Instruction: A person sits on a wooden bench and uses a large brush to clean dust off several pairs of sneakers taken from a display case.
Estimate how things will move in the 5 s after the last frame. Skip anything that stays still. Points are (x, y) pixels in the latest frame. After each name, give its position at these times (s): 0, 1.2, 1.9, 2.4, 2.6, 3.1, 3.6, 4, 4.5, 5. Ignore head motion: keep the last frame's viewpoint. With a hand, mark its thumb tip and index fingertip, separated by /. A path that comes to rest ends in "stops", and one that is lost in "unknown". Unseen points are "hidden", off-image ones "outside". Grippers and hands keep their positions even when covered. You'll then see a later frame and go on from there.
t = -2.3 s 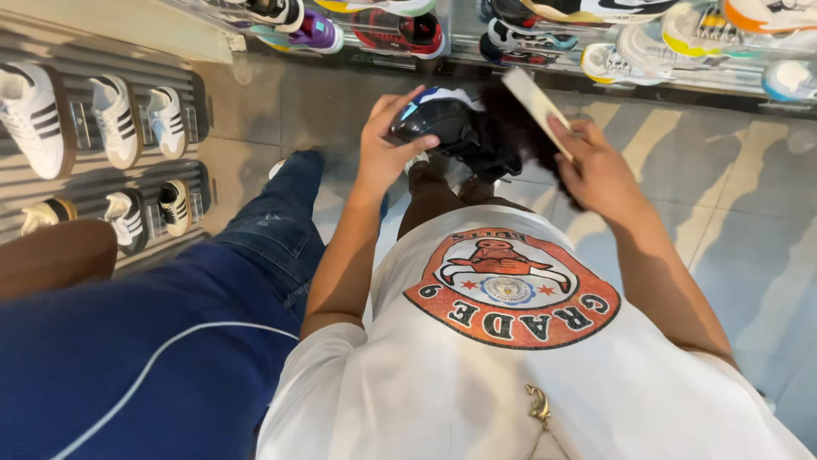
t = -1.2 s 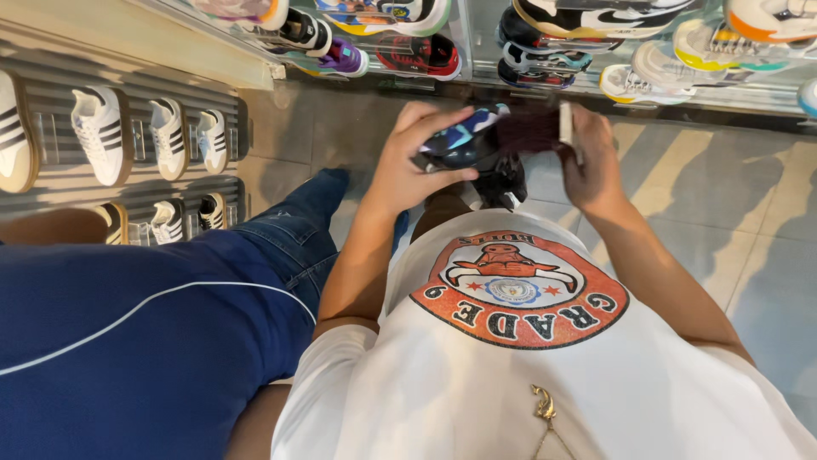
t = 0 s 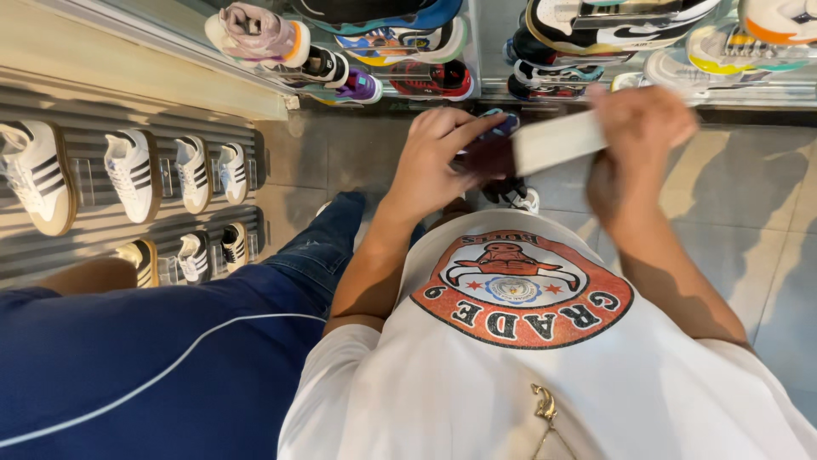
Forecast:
cream hand brush with dark bristles: (549, 143) (569, 123) (540, 149) (548, 147) (518, 166) (542, 133) (502, 122) (518, 119) (520, 127) (545, 110)
black high-top sneaker with white sole: (492, 147) (479, 154) (468, 138) (472, 157) (471, 145) (464, 168) (471, 167) (468, 169) (471, 168) (457, 156)
left hand: (506, 181)/(500, 123) (483, 178)/(494, 133) (474, 181)/(493, 130) (474, 189)/(484, 129) (481, 180)/(496, 134) (477, 191)/(485, 130) (478, 188)/(485, 128) (475, 194)/(472, 144) (483, 191)/(475, 149) (466, 178)/(462, 119)
right hand: (624, 137)/(594, 94) (622, 118)/(592, 91) (583, 118)/(566, 116) (595, 120)/(564, 120) (530, 137)/(515, 152) (578, 117)/(563, 103) (538, 145)/(544, 119) (559, 152)/(550, 122) (547, 142)/(544, 122) (573, 134)/(578, 113)

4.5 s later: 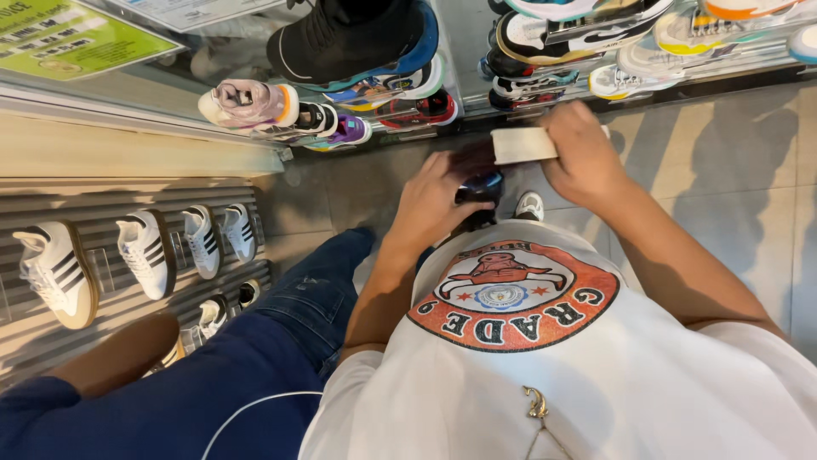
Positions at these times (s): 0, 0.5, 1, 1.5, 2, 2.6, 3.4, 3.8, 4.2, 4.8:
cream hand brush with dark bristles: (517, 146) (537, 126) (514, 127) (481, 153) (536, 111) (472, 182) (483, 182) (474, 181) (561, 83) (542, 137)
black high-top sneaker with white sole: (479, 194) (463, 186) (456, 191) (470, 201) (453, 174) (491, 211) (479, 173) (472, 154) (448, 173) (410, 175)
left hand: (494, 214)/(479, 175) (476, 205)/(462, 151) (469, 205)/(452, 169) (482, 196)/(450, 163) (466, 200)/(459, 149) (489, 192)/(480, 166) (501, 198)/(495, 151) (478, 189)/(470, 135) (434, 202)/(411, 148) (319, 177)/(312, 138)
right hand: (546, 156)/(539, 138) (570, 143)/(571, 123) (551, 141)/(543, 119) (523, 165)/(503, 138) (547, 138)/(574, 117) (475, 203)/(498, 148) (487, 191)/(500, 154) (474, 183)/(486, 154) (566, 105)/(594, 93) (547, 156)/(560, 124)

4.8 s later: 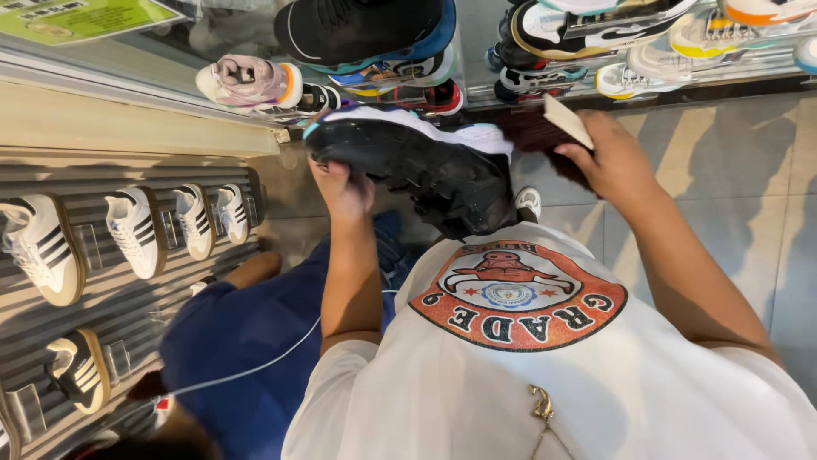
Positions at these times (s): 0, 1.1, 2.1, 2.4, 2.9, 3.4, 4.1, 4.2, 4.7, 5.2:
cream hand brush with dark bristles: (555, 134) (619, 140) (614, 145) (576, 133) (507, 143) (523, 129) (518, 158) (492, 204) (532, 135) (545, 119)
black high-top sneaker with white sole: (421, 166) (465, 127) (508, 113) (447, 109) (457, 116) (488, 183) (446, 113) (458, 115) (406, 106) (393, 98)
left hand: (329, 163)/(322, 122) (359, 138)/(394, 106) (455, 230)/(388, 157) (441, 197)/(356, 144) (485, 195)/(398, 126) (509, 238)/(458, 143) (467, 193)/(380, 123) (467, 180)/(393, 121) (405, 164)/(322, 142) (377, 151)/(318, 150)
right hand: (559, 154)/(574, 121) (630, 170)/(594, 84) (656, 132)/(599, 110) (576, 150)/(590, 106) (518, 177)/(547, 143) (528, 170)/(561, 133) (528, 179)/(544, 147) (517, 197)/(513, 172) (550, 156)/(557, 135) (559, 139)/(568, 120)

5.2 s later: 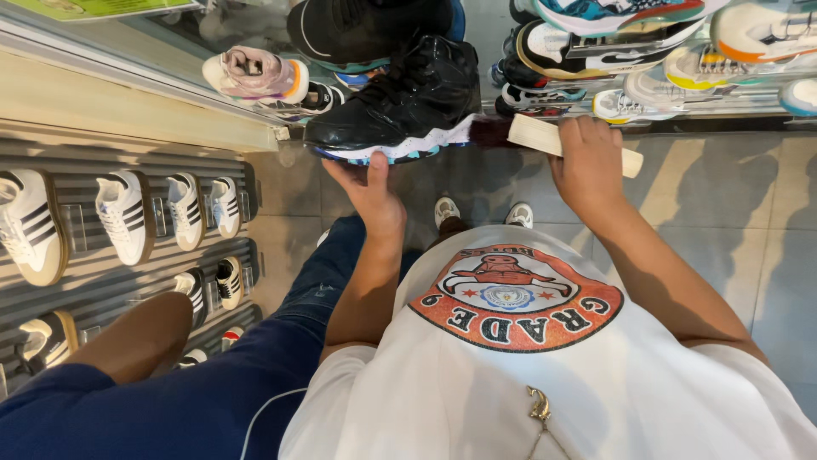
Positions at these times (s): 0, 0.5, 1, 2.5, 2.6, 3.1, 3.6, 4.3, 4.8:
cream hand brush with dark bristles: (543, 137) (514, 164) (542, 197) (574, 88) (542, 131) (527, 170) (558, 170) (545, 206) (522, 206)
black high-top sneaker with white sole: (398, 105) (425, 113) (423, 117) (483, 177) (477, 172) (437, 169) (431, 156) (347, 169) (379, 211)
left hand: (379, 154)/(321, 148) (395, 171)/(342, 149) (322, 176)/(332, 135) (433, 186)/(460, 130) (424, 186)/(445, 146) (374, 187)/(403, 148) (367, 173)/(393, 146) (307, 165)/(295, 142) (342, 201)/(339, 198)
right hand: (555, 157)/(564, 140) (538, 182)/(541, 156) (550, 205)/(556, 179) (601, 90)/(614, 54) (574, 131)/(579, 100) (558, 162)/(552, 133) (570, 185)/(571, 147) (551, 217)/(535, 195) (530, 213)/(531, 195)

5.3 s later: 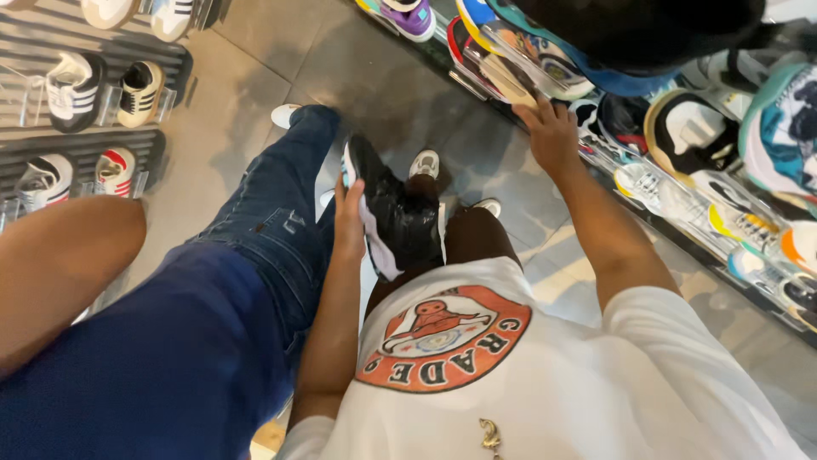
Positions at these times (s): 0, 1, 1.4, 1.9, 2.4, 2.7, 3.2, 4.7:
cream hand brush with dark bristles: (511, 84) (481, 97) (472, 101) (481, 85) (525, 229) (539, 251) (524, 259) (531, 266)
black high-top sneaker with white sole: (393, 213) (414, 227) (414, 226) (424, 207) (489, 152) (520, 127) (495, 78) (497, 89)
left hand: (364, 186)/(345, 177) (385, 204)/(372, 197) (391, 200)/(373, 195) (377, 184)/(399, 178) (454, 114)/(464, 124) (483, 77)/(491, 88) (465, 46)/(493, 38) (498, 86)/(479, 61)
right hand: (528, 118)/(510, 104) (561, 116)/(551, 92) (506, 120)/(477, 103) (502, 113)/(489, 95) (516, 235)/(528, 208) (538, 276)/(554, 252) (529, 297)/(538, 269) (541, 297)/(548, 267)

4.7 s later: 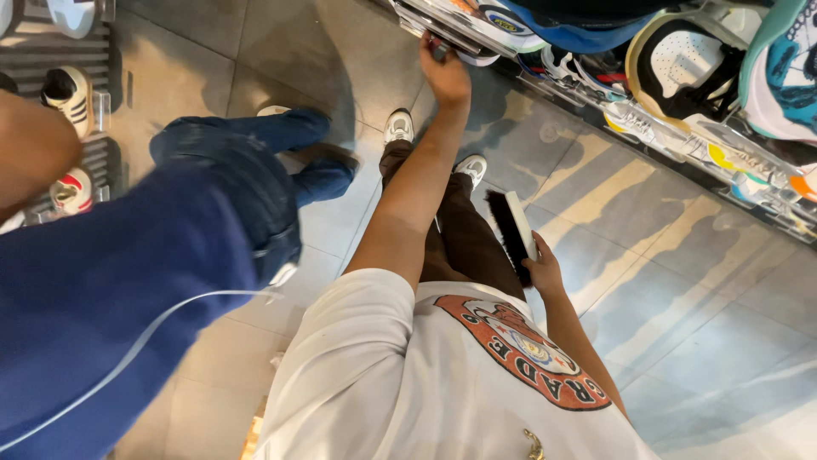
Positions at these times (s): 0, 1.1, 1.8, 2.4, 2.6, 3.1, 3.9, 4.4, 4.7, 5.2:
cream hand brush with dark bristles: (513, 235) (544, 215) (515, 224) (512, 193) (599, 237) (487, 354) (426, 211) (346, 211) (443, 208) (476, 200)
black high-top sneaker with white sole: (447, 41) hidden (432, 9) stops
red and black sneaker: hidden hidden (402, 58) (403, 216) (424, 341) outside outside outside outside outside
left hand: (444, 40)/(417, 12) outside (385, 47)/(377, 60) (403, 181)/(381, 134) (412, 241)/(392, 186) (402, 386)/(381, 332) (165, 299)/(115, 208) (219, 267)/(194, 185) (226, 303)/(202, 219) (263, 338)/(227, 269)
right hand: (526, 267)/(531, 233) (545, 242)/(561, 223) (514, 241)/(536, 223) (520, 246)/(557, 211) (570, 295)/(625, 249) (523, 405)/(536, 331) (428, 237)/(460, 211) (345, 265)/(397, 221) (456, 236)/(475, 222) (487, 236)/(513, 217)

